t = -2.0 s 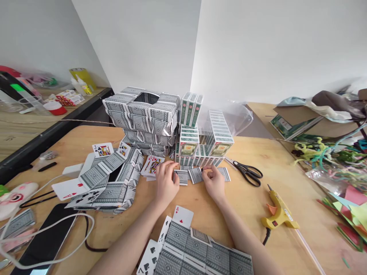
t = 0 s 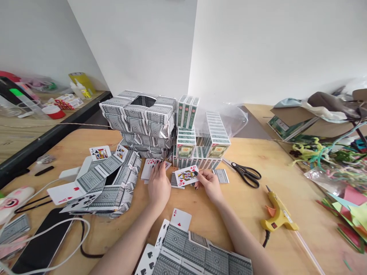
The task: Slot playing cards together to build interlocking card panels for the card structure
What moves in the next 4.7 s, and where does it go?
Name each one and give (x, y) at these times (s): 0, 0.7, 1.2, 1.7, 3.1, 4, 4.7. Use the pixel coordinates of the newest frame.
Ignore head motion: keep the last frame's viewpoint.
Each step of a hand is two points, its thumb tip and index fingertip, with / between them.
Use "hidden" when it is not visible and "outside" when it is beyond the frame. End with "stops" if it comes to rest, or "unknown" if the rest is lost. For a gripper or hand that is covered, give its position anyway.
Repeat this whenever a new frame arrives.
red ten playing card: (160, 166) (190, 175) (190, 176) (187, 177) (186, 178) (187, 178) (189, 178)
left hand: (163, 175)/(166, 163) (183, 186)/(193, 187) (183, 187)/(189, 170) (181, 178)/(180, 164) (183, 174)/(185, 172) (183, 174)/(186, 174) (181, 181)/(185, 178)

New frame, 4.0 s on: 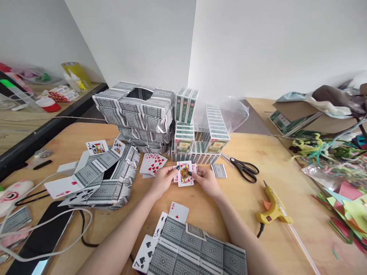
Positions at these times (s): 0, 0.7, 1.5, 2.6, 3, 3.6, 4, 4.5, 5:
left hand: (181, 169)/(184, 169) (179, 176)/(183, 173) (184, 176)/(183, 174) (179, 172)/(178, 179) (179, 172)/(177, 182) (182, 174)/(182, 175) (183, 174)/(183, 179) (182, 174)/(179, 178) (183, 177)/(179, 184)
right hand: (191, 174)/(190, 175) (193, 173)/(193, 175) (193, 176)/(189, 174) (190, 179)/(189, 179) (189, 182)/(189, 181) (192, 174)/(191, 175) stops

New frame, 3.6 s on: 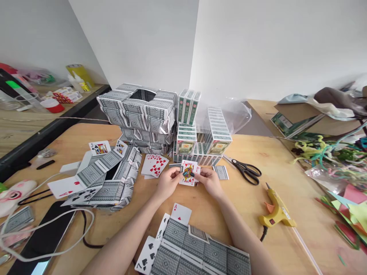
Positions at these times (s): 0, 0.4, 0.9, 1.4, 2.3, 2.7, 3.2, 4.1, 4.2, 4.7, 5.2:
left hand: (184, 175)/(183, 176) (184, 175)/(184, 180) (183, 175)/(180, 179) (185, 178)/(181, 185) (184, 179)/(185, 183) (186, 179)/(186, 185) (184, 180)/(186, 184) (181, 176)/(179, 182) (181, 176)/(180, 181) (184, 177)/(182, 184) (184, 178)/(181, 185)
right hand: (193, 175)/(193, 176) (194, 174)/(194, 175) (197, 172)/(191, 170) (195, 173)/(188, 173) (196, 174)/(192, 170) (197, 173)/(193, 173) (198, 173)/(192, 168) (195, 174)/(192, 173) stops

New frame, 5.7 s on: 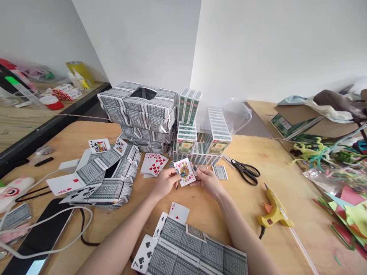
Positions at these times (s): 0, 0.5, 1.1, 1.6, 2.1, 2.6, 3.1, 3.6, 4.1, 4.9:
red jack playing card: (185, 172) (186, 177) (180, 181) (180, 182) (186, 174) (187, 175) (186, 176) (187, 178) stops
left hand: (182, 175)/(178, 182) (183, 180)/(180, 185) (187, 179)/(186, 178) (186, 175)/(182, 179) (181, 170)/(186, 167) (181, 173)/(182, 161) (181, 173)/(183, 163) stops
right hand: (196, 171)/(191, 174) (193, 178)/(189, 180) (185, 181)/(186, 189) (185, 182)/(185, 189) (192, 175)/(188, 176) (193, 174)/(194, 170) (195, 171)/(195, 171) (195, 172)/(194, 170) (194, 173)/(192, 171) (192, 174)/(192, 173)

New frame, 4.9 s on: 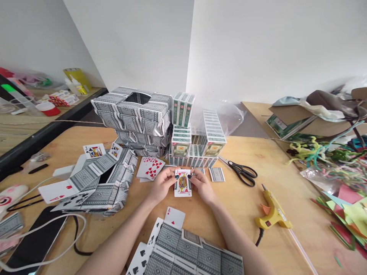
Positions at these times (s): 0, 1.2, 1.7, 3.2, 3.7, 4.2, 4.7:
red jack playing card: (183, 183) (180, 184) (181, 186) (179, 188) stops
left hand: (179, 178)/(179, 169) (176, 177)/(179, 175) (174, 178)/(178, 178) (178, 176)/(178, 182) (179, 179)/(178, 187) (177, 176)/(174, 185) (178, 176)/(176, 183)
right hand: (188, 177)/(188, 176) (188, 177)/(190, 178) (188, 178)/(189, 178) (184, 181)/(186, 183) (184, 183)/(184, 184) stops

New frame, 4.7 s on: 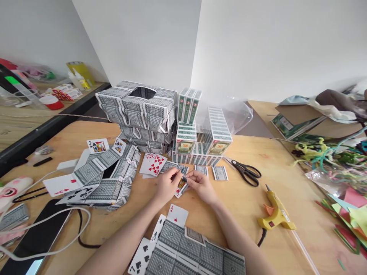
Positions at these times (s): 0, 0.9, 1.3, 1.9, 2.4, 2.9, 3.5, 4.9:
red jack playing card: (181, 186) (186, 180) (187, 178) (186, 175) (184, 178) (184, 181) (184, 182) (186, 184)
left hand: (181, 173)/(179, 180) (183, 177)/(186, 170) (185, 178)/(183, 164) (180, 173)/(182, 169) (179, 174)/(182, 172) (177, 176)/(180, 175) (177, 176)/(180, 178) (185, 177)/(187, 177)
right hand: (187, 179)/(186, 180) (191, 174)/(187, 170) (192, 173)/(190, 171) (193, 171)/(194, 171) (190, 175)/(191, 171) (191, 175)/(191, 173) (190, 176)/(191, 175) (190, 176)/(185, 183)

